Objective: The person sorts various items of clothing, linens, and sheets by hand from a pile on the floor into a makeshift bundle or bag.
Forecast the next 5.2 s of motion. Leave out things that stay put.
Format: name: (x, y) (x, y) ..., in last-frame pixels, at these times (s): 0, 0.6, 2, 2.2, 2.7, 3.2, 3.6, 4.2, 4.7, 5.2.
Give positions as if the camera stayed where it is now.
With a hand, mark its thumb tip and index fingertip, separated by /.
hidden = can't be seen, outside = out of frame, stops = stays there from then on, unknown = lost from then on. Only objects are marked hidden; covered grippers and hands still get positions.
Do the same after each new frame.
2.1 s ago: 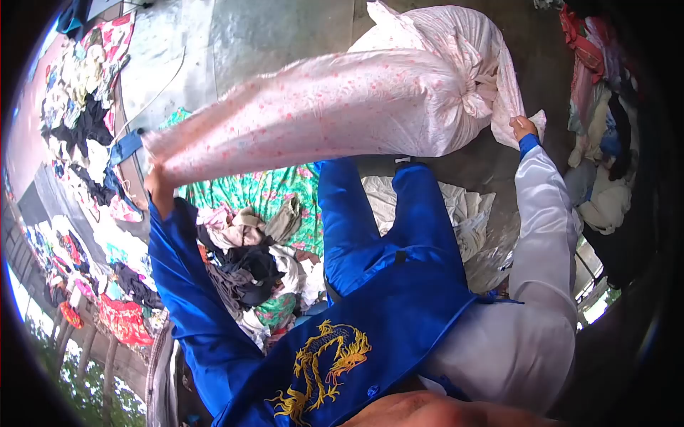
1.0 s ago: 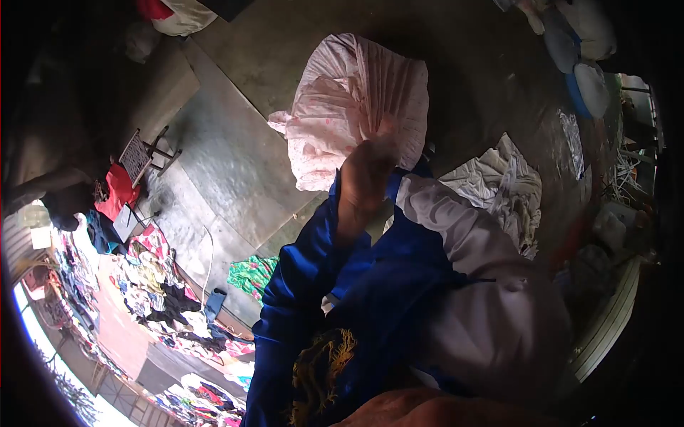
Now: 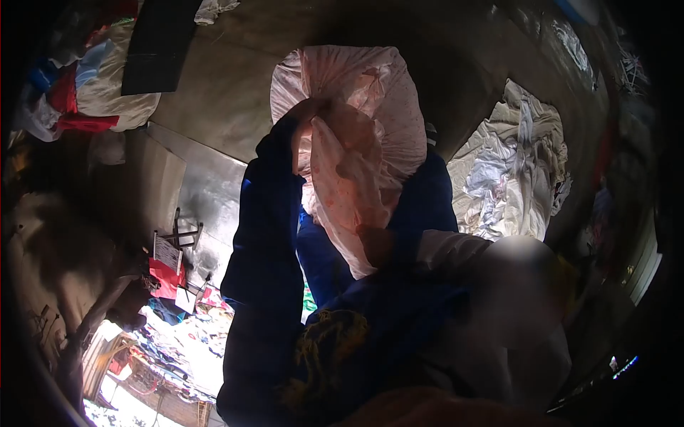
pink floral sheet bundle: (351, 123) (333, 109) (318, 129) (318, 129) (320, 113) (332, 116) (324, 110) (331, 115) (330, 114) (345, 133)
left hand: (327, 92)/(334, 97) (332, 189)/(329, 177) (304, 186)/(321, 182) (303, 175)/(318, 174) (310, 150)/(308, 143) (296, 172)/(302, 159) (243, 129)/(239, 117) (335, 129)/(313, 136) (292, 133)/(303, 130) (337, 220)/(332, 210)
right hand: (358, 260)/(347, 248) (415, 26)/(398, 21) (333, 171)/(338, 166) (338, 167)/(342, 162) (371, 133)/(372, 127) (415, 153)/(416, 148) (388, 70)/(382, 68) (343, 122)/(356, 115) (344, 105)/(351, 104) (350, 199)/(341, 193)

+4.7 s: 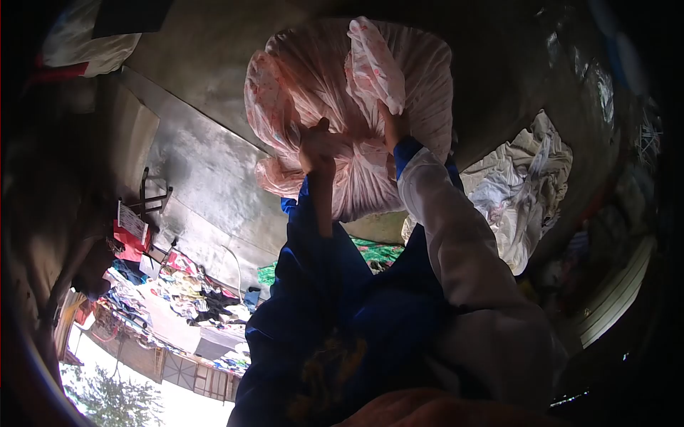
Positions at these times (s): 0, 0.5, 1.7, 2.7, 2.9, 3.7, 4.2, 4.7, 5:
pink floral sheet bundle: (358, 112) (430, 246) (395, 102) (390, 105) (369, 99) (354, 105) (359, 111) (351, 110) (352, 114)
left hand: (302, 131)/(318, 127) (368, 328)/(363, 314) (291, 120)/(300, 128) (293, 112)/(295, 116) (373, 99)/(373, 91) (297, 147)/(283, 130) (377, 146)/(367, 127) (370, 143)/(361, 125) (368, 184)/(363, 162)
right hand: (380, 103)/(386, 101) (406, 340)/(388, 313) (475, 178)/(463, 171) (510, 123)/(501, 132) (360, 60)/(366, 46) (353, 141)/(358, 125) (374, 126)/(382, 125) (376, 158)/(363, 145) (381, 169)/(363, 160)

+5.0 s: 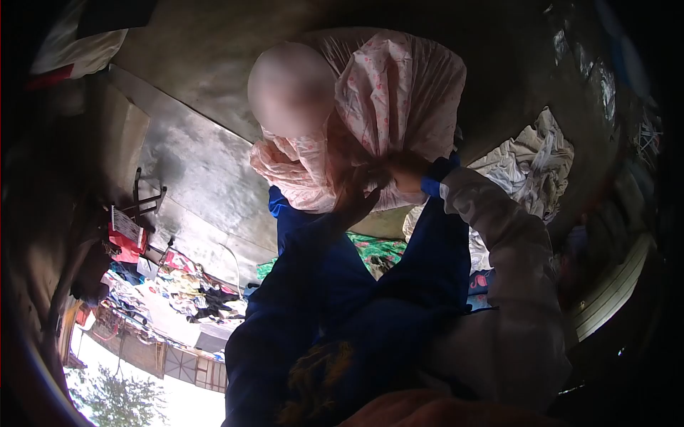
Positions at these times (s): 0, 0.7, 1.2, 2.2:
left hand: (378, 193)/(373, 169) (362, 159)/(358, 147) (331, 130)/(331, 127) (318, 173)/(319, 162)
right hand: (392, 176)/(373, 166) (381, 182)/(399, 173) (405, 186)/(410, 185) (404, 175)/(410, 153)

